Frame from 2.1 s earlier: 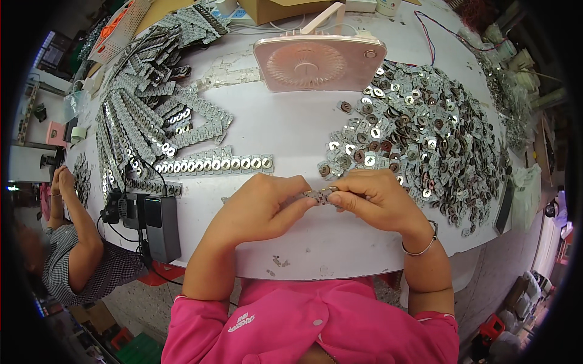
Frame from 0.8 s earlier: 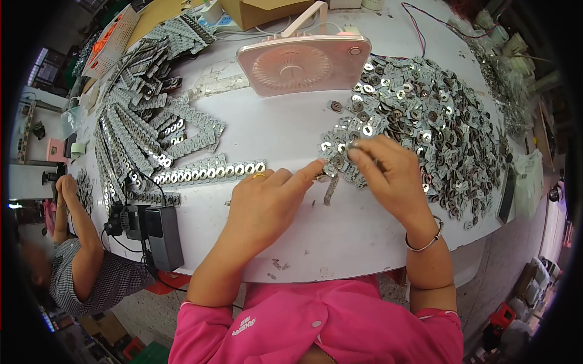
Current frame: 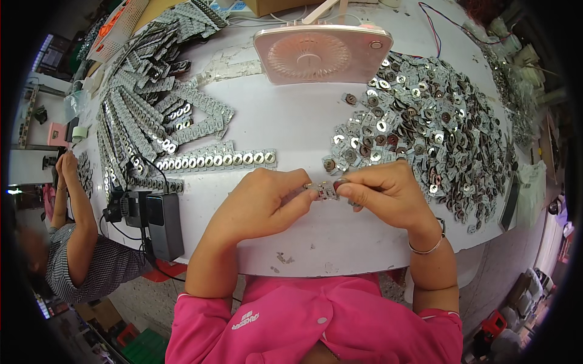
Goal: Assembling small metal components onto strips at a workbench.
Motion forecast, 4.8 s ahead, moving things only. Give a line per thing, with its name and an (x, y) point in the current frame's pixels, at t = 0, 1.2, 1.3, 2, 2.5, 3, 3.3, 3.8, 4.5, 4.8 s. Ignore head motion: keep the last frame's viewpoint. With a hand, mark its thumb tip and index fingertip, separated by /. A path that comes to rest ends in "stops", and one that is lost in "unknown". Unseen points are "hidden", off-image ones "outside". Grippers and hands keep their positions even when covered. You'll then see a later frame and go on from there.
short grey strip of metal components: (319, 190) (341, 169) (250, 175) (321, 145) (323, 169) (304, 174) (305, 195) (325, 166) (333, 167) (318, 170)
left hand: (310, 196)/(298, 198) (327, 173)/(321, 173) (324, 166)/(319, 165) (303, 155)/(307, 141) (307, 176)/(310, 163) (303, 181)/(303, 174) (309, 201)/(311, 198) (309, 171)/(312, 161) (320, 175)/(329, 157) (310, 181)/(313, 163)
right hand: (342, 191)/(346, 196) (352, 159)/(354, 171) (368, 146)/(374, 155) (357, 152)/(355, 149) (338, 159)/(338, 157) (330, 175)/(329, 173) (334, 186)/(327, 198) (340, 162)/(341, 169) (358, 155)/(366, 159) (345, 172)/(342, 169)

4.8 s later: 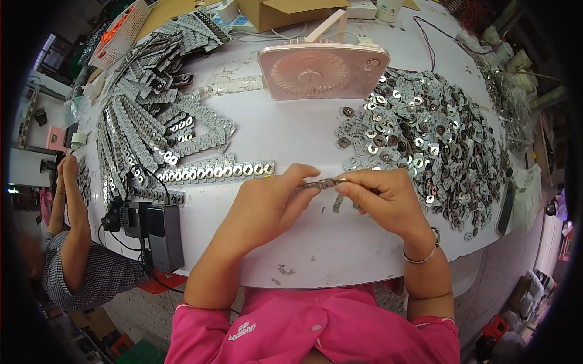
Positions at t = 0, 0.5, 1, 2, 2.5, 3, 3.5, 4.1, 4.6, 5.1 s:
short grey strip of metal components: (319, 184) (316, 199) (326, 183) (309, 188) (310, 185) (311, 197) (331, 187) (336, 190) (314, 187) (329, 184)
left hand: (311, 195)/(314, 177) (314, 209)/(312, 202) (311, 190)/(318, 181) (311, 197)/(311, 182) (311, 194)/(309, 179) (311, 206)/(310, 193) (317, 193)/(323, 186) (325, 200)/(330, 186) (320, 196)/(322, 181) (331, 196)/(331, 177)
right hand: (345, 185)/(342, 182) (332, 196)/(333, 202) (339, 182)/(340, 187) (342, 187)/(336, 186) (342, 183)/(336, 187) (335, 199)/(334, 204) (345, 180)/(344, 188) (348, 171)/(349, 177) (347, 189)/(342, 186) (357, 174)/(354, 183)

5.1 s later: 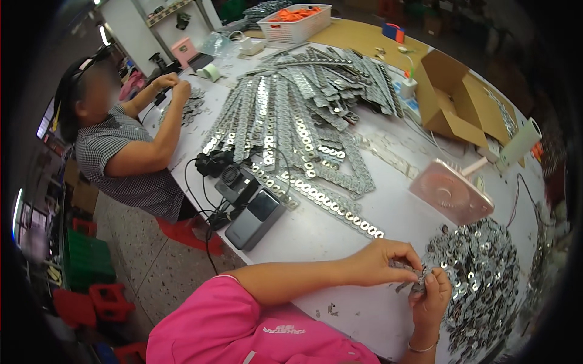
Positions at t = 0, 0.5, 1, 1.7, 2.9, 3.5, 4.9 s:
short grey strip of metal components: (410, 270) (409, 264) (399, 258) (404, 269) (411, 268) (405, 266) (414, 266)
left hand: (410, 278)/(417, 267) (405, 266)/(415, 259) (406, 265)/(415, 258) (404, 274)/(407, 266) (404, 271)/(412, 265) (404, 270)/(408, 262) (408, 265)/(412, 257)
right hand: (428, 274)/(422, 279) (422, 269)/(416, 273) (427, 266)/(427, 273) (419, 276)/(411, 277) (423, 271)/(418, 276) (416, 276)/(409, 276) (421, 274)/(416, 271)

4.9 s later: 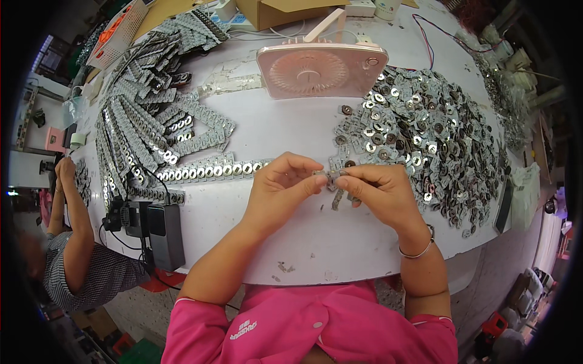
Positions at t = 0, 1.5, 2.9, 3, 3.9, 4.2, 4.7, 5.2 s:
long grey strip with shiny metal rings: (214, 170) (214, 170) (244, 167) (246, 168) (242, 167) (261, 170) (311, 185) (305, 187)
left hand: (320, 180)/(320, 168) (323, 190)/(327, 173) (245, 181)/(244, 160) (246, 177)/(245, 158) (211, 151)/(234, 115) (177, 175)/(153, 127) (307, 196)/(312, 177) (310, 193)/(305, 187)
right hand: (344, 179)/(338, 178) (339, 186)/(334, 187) (401, 136)/(402, 137) (346, 169)/(338, 167) (340, 174)/(328, 175) (353, 156)/(340, 162) (346, 159)/(335, 165) (341, 186)/(336, 187)

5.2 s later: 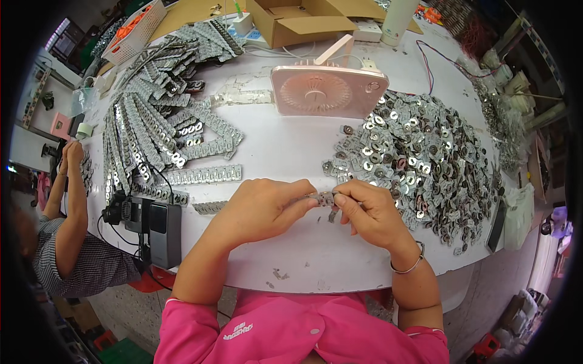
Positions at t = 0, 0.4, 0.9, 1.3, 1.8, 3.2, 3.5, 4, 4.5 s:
long grey strip with shiny metal rings: (305, 197) (311, 203) (238, 203) (240, 204) (262, 210) (310, 206) (228, 213) (240, 203) (235, 205)
left hand: (310, 204)/(305, 199) (305, 209)/(302, 205) (317, 207)/(318, 198) (316, 201)/(318, 193) (328, 214)/(337, 206) (307, 211)/(302, 212) (313, 210)/(313, 208) (314, 194)/(316, 186) (308, 195)/(314, 179)
right hand: (339, 199)/(334, 200) (332, 208)/(332, 210) (338, 192)/(339, 196) (341, 190)/(343, 196) (347, 184)/(347, 192) (326, 208)/(324, 214) (334, 195)/(329, 203) (340, 190)/(338, 198) (348, 185)/(349, 183)

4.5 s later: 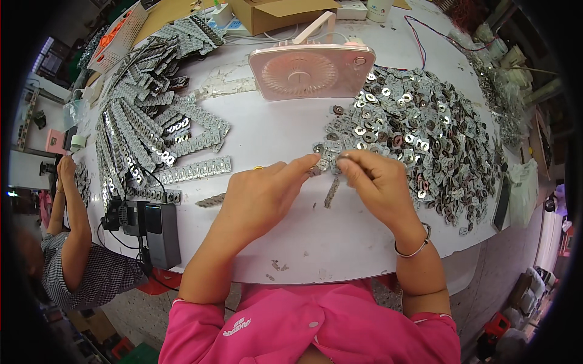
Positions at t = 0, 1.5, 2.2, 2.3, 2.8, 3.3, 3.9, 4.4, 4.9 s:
long grey strip with shiny metal rings: (220, 198) hidden (274, 300) (278, 294) (291, 221) (297, 187) (293, 194) (289, 200) (228, 202)
left hand: (300, 181)/(305, 163) (254, 291)/(260, 284) outside outside (246, 214)/(257, 217) (298, 192)/(297, 187) (298, 200)/(296, 195) (309, 205)/(312, 201) (304, 184)/(307, 174)
right hand: (341, 167)/(343, 165) (362, 139)/(371, 141) (313, 175)/(313, 173) (317, 176)/(317, 174) (327, 184)/(321, 169) (330, 187)/(326, 185) (327, 196)/(326, 197) (324, 189)/(322, 199) (331, 177)/(335, 181)

